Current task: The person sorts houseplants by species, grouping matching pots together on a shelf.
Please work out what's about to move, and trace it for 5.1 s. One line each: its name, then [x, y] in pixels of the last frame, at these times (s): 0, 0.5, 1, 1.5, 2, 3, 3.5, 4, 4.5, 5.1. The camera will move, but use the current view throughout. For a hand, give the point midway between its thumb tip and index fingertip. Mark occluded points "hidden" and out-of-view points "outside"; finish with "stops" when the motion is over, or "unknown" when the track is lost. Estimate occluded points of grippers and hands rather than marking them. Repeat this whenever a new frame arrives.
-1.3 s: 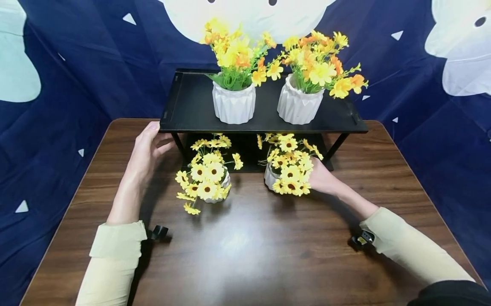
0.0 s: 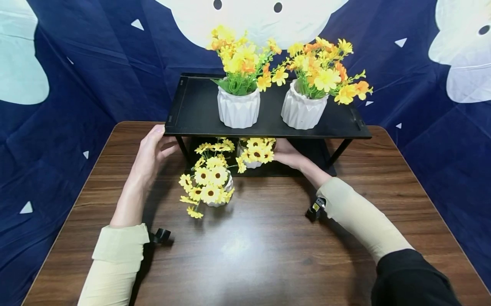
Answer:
white pot of yellow daisies: [257, 153] [248, 152] [243, 153] stops
right hand: [255, 141] [242, 145] [239, 143] [239, 142] [244, 149] [251, 167] [242, 177] [226, 182] [213, 185] [213, 180]

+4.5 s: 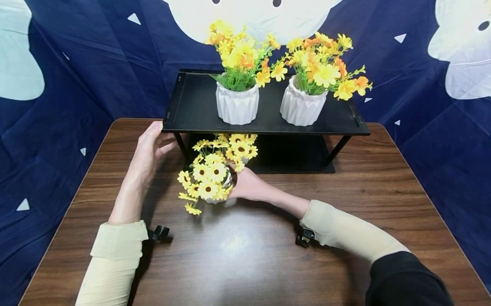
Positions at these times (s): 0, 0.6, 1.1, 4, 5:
white pot of yellow daisies: [210, 176] [211, 176] [210, 183] hidden [288, 149]

